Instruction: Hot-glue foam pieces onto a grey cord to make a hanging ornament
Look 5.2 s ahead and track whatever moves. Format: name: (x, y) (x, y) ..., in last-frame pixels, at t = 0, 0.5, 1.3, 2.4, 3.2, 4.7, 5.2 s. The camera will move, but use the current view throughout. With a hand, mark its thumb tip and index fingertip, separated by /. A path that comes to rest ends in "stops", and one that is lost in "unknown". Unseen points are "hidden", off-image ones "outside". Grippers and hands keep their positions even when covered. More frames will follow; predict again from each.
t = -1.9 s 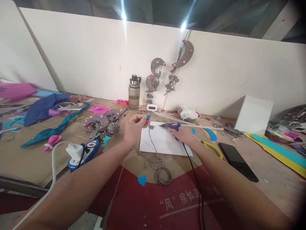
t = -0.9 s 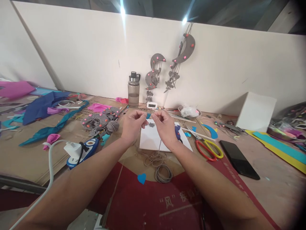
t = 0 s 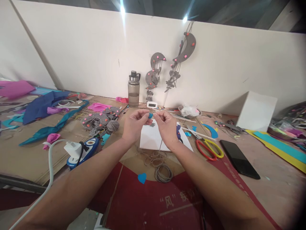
small blue foam piece: (151, 116) (151, 117) (150, 117) (152, 120) (152, 121) (150, 128) (151, 127)
left hand: (150, 114)/(149, 113) (151, 114)/(150, 116) (149, 114)/(148, 116) (152, 116)/(151, 118) (153, 119)/(152, 120) (151, 126)/(150, 128) (150, 125)/(149, 129)
right hand: (155, 114)/(155, 117) (155, 115)/(155, 118) (154, 116)/(153, 118) (154, 118)/(154, 120) (154, 119)/(155, 122) (153, 125)/(153, 128) (153, 126)/(153, 128)

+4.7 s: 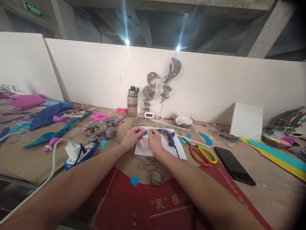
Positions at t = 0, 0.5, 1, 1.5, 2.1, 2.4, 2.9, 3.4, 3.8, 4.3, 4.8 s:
small blue foam piece: (145, 133) (146, 132) (146, 132) (144, 133) (143, 131) (144, 130) (145, 131) (143, 130) (134, 122) (128, 114) (138, 116)
right hand: (148, 131)/(148, 134) (148, 131)/(148, 133) (148, 130)/(148, 133) (146, 131)/(146, 133) (146, 129)/(146, 130) (147, 129)/(146, 127) (147, 130)/(147, 130) (145, 129)/(145, 127) (148, 130)/(147, 133) (165, 125)/(163, 128) (168, 137)/(173, 140)

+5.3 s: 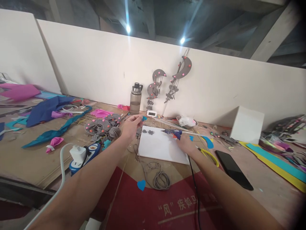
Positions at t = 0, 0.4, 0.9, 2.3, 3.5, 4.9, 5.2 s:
blue hot glue gun: (176, 134) (177, 120) (165, 118) (161, 121) stops
right hand: (178, 140)/(180, 137) (174, 128)/(177, 123) (161, 126)/(162, 118) (159, 128)/(160, 120) (159, 129)/(160, 124) stops

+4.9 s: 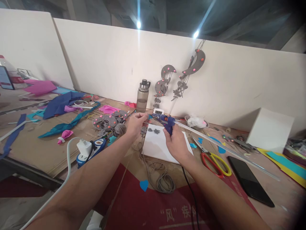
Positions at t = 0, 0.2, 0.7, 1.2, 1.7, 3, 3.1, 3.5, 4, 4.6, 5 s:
blue hot glue gun: (167, 122) (168, 122) (169, 121) (174, 129) (166, 132) stops
small blue foam piece: (150, 117) (150, 116) (149, 116) (152, 116) (157, 120) (163, 124) stops
left hand: (149, 115)/(148, 117) (149, 114)/(147, 116) (148, 114)/(146, 115) (150, 116)/(149, 116) (156, 121)/(156, 120) (161, 124)/(162, 124) stops
right hand: (165, 129)/(167, 124) (166, 129)/(167, 124) (167, 129)/(168, 124) (172, 133)/(174, 136) (168, 125)/(169, 126) (166, 125)/(163, 129) (166, 125)/(163, 130) (165, 126)/(163, 130) (166, 125)/(166, 131) (167, 125)/(167, 124) (167, 124)/(165, 125)

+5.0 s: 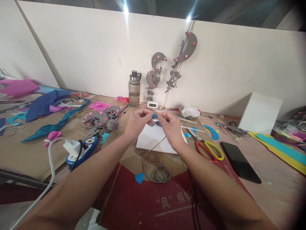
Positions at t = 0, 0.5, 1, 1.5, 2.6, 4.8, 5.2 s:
small blue foam piece: (155, 117) (155, 117) (155, 117) (156, 118) (156, 121) (153, 125) (152, 126)
left hand: (152, 115)/(153, 116) (153, 115)/(153, 116) (154, 114)/(153, 116) (154, 115)/(153, 117) (156, 117)/(154, 120) (147, 120)/(148, 123) (149, 124)/(149, 124)
right hand: (159, 116)/(157, 117) (160, 116)/(158, 118) (159, 116)/(158, 118) (159, 117)/(159, 119) (160, 120)/(159, 122) (157, 125)/(155, 127) (156, 126)/(155, 128)

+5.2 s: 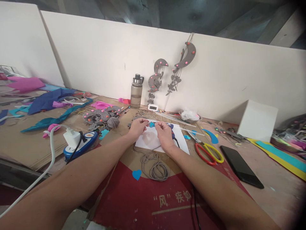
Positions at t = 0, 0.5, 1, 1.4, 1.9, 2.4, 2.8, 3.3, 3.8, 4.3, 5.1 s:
small blue foam piece: (152, 125) (151, 125) (150, 126) (151, 126) (151, 125) (153, 122) (152, 122) (152, 124) (152, 124) (152, 123) (146, 109)
left hand: (150, 122)/(149, 123) (149, 123)/(149, 123) (150, 116)/(149, 120) (151, 121)/(151, 122) (150, 123)/(151, 125) (151, 126)/(150, 127) (148, 122)/(148, 123) (152, 122)/(151, 124) (151, 120)/(152, 122) (151, 121)/(150, 122) (144, 109)/(144, 109)
right hand: (156, 124)/(155, 127) (155, 125)/(154, 127) (154, 126)/(154, 127) (155, 126)/(154, 126) (155, 126)/(154, 127) (154, 127)/(153, 128) (153, 125)/(153, 121) (155, 123)/(154, 123) (156, 123)/(155, 124) (155, 123)/(156, 120) (172, 119)/(174, 121)

